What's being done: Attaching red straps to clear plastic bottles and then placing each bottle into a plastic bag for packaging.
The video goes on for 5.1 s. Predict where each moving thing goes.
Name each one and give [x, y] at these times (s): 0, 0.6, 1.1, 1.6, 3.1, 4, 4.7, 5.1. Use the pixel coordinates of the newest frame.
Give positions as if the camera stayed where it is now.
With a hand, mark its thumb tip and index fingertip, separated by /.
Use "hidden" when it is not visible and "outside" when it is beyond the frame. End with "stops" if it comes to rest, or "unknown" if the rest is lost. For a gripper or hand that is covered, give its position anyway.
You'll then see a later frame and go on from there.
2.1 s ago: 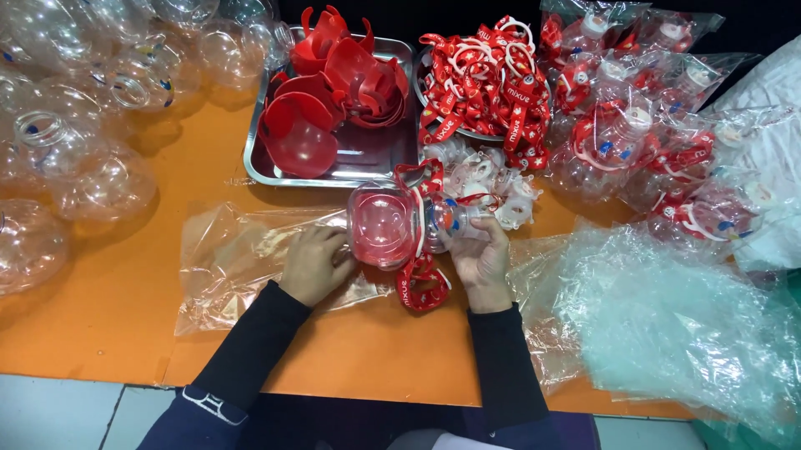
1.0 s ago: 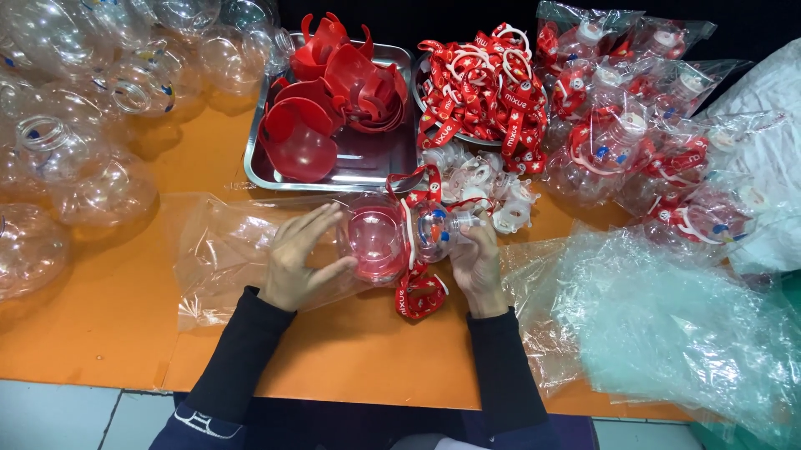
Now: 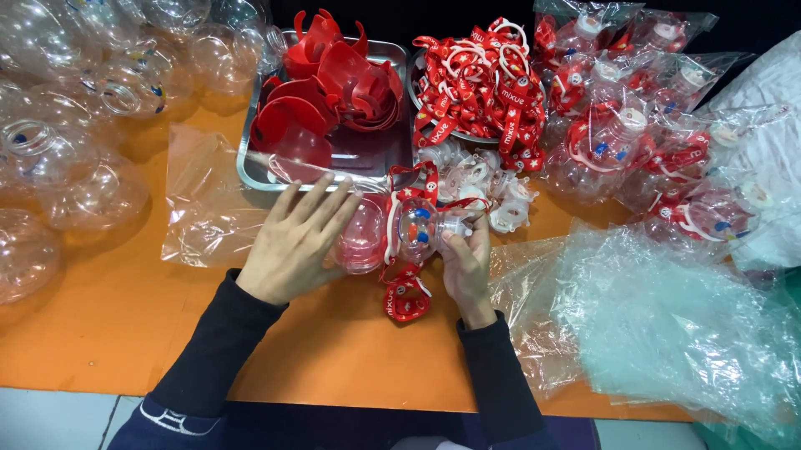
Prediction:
clear plastic bag: [260, 206] [260, 176] [275, 169] [287, 170] [312, 149] [304, 155] [325, 145] [315, 152]
left hand: [348, 267]/[362, 195] [346, 258]/[347, 215] [342, 252]/[329, 245] [341, 257]/[337, 256] [329, 241]/[325, 238] [323, 247]/[321, 245] [345, 259]/[338, 240] [339, 253]/[329, 239]
right hand: [446, 231]/[458, 215] [463, 221]/[473, 214] [445, 229]/[459, 221] [433, 257]/[449, 233] [409, 287]/[429, 259] [420, 278]/[435, 257] stops

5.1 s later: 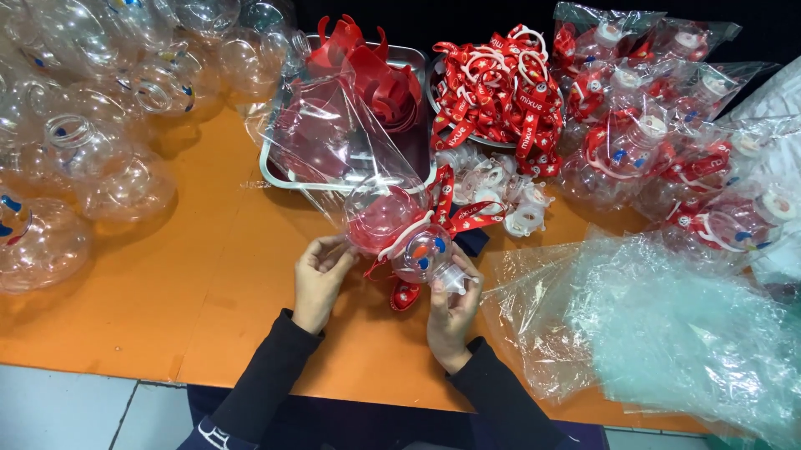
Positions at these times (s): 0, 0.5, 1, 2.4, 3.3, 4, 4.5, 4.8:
clear plastic bag: [335, 153] [334, 152] [332, 154] [324, 158] [362, 132] [332, 148] [334, 152] [333, 174]
left hand: [355, 252]/[345, 237] [364, 254]/[362, 251] [368, 262]/[358, 262] [358, 243]/[337, 193] [327, 245]/[298, 212] [351, 236]/[409, 225] [370, 247]/[402, 236] [377, 230]/[398, 227]
right hand: [438, 280]/[455, 261] [447, 274]/[460, 259] [449, 275]/[462, 258] [417, 292]/[439, 267] [435, 286]/[457, 263] [432, 296]/[453, 272] [430, 299]/[452, 276] [411, 309]/[437, 266]

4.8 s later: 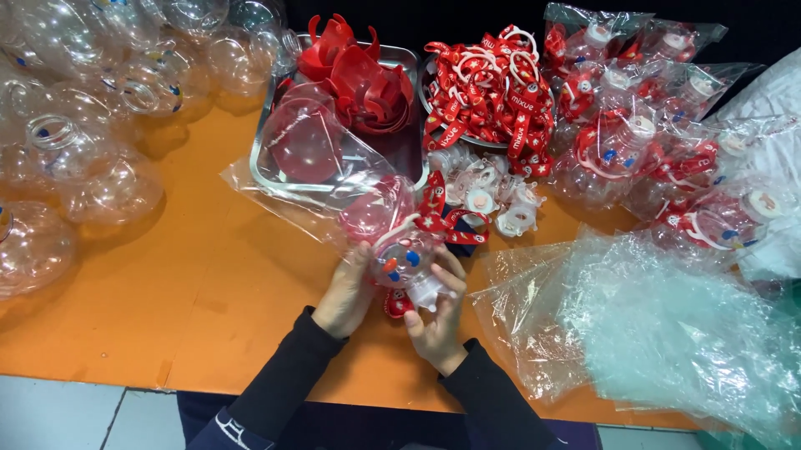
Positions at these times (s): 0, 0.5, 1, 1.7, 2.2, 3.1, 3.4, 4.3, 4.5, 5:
clear bottle with red base and red strap: [392, 238] [386, 234] [393, 225] [380, 238] [376, 236] [373, 245] [369, 247] [342, 234] [338, 234] [293, 224]
clear plastic bag: [325, 175] [335, 160] [359, 170] [360, 202] [362, 216] [364, 227] [362, 230] [335, 221] [332, 222] [295, 221]
left hand: [370, 231]/[392, 228] [388, 248]/[382, 228] [407, 270]/[364, 224] [405, 277]/[393, 247] [363, 255]/[357, 227] [318, 244]/[333, 200] [316, 253]/[338, 215] [289, 230]/[335, 209] [280, 223]/[332, 208] [238, 235]/[289, 204]
right hand: [405, 310]/[431, 266] [385, 291]/[423, 241] [385, 277]/[425, 233] [385, 293]/[409, 260] [385, 287]/[411, 249] [397, 295]/[417, 255] [405, 297]/[415, 261] [412, 307]/[428, 268] [445, 244]/[419, 219] [383, 311]/[403, 254]

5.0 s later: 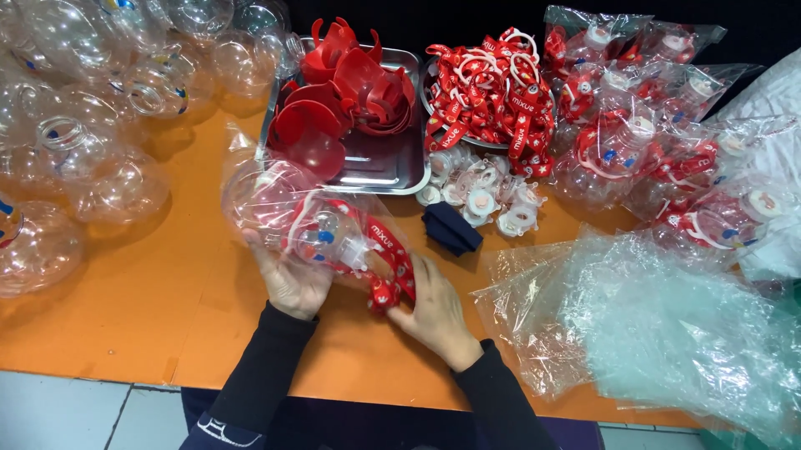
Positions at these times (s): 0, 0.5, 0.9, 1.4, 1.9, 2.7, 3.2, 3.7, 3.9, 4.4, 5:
clear bottle with red base and red strap: [298, 221] [303, 222] [330, 223] [326, 225] [330, 223] [353, 225] [415, 232] [406, 236] stops
clear plastic bag: [300, 219] [309, 222] [335, 225] [333, 226] [338, 223] [360, 219] [422, 213] [406, 223] [409, 220] [409, 223] [411, 227]
left hand: [245, 231]/[294, 202] [245, 237]/[302, 205] [276, 223]/[336, 207] [271, 217]/[340, 210] [276, 220]/[350, 208] [328, 237]/[403, 258] [319, 272]/[346, 186] [404, 258]/[384, 169] [411, 275]/[385, 177] [414, 275]/[372, 168] [411, 266]/[366, 168]
right hand: [386, 308]/[406, 252] [446, 272]/[436, 239] [438, 210]/[420, 195] [419, 250]/[411, 240] [361, 247]/[373, 206] [385, 242]/[382, 188] [440, 234]/[398, 205] [426, 203]/[394, 177] [425, 186]/[401, 185] [414, 174]/[399, 169] [338, 181]/[389, 222]

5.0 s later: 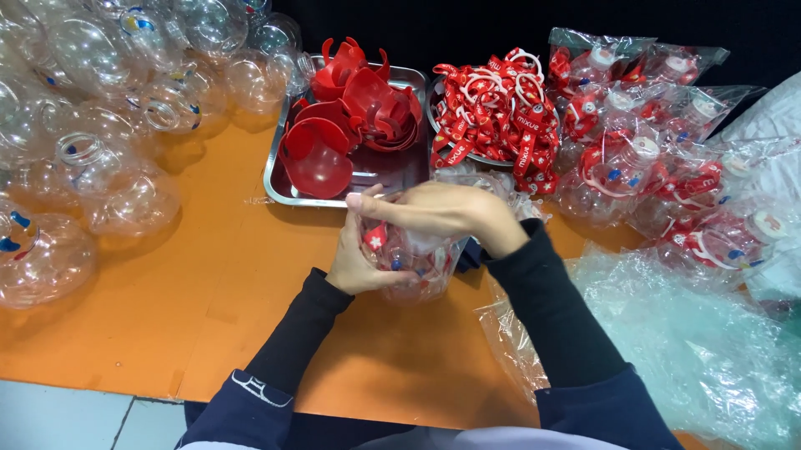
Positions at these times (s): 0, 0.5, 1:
left hand: [415, 282]/[372, 186] [417, 286]/[378, 191] [409, 294]/[397, 194]
right hand: [345, 203]/[394, 240] [367, 182]/[386, 226] [382, 141]/[401, 202]

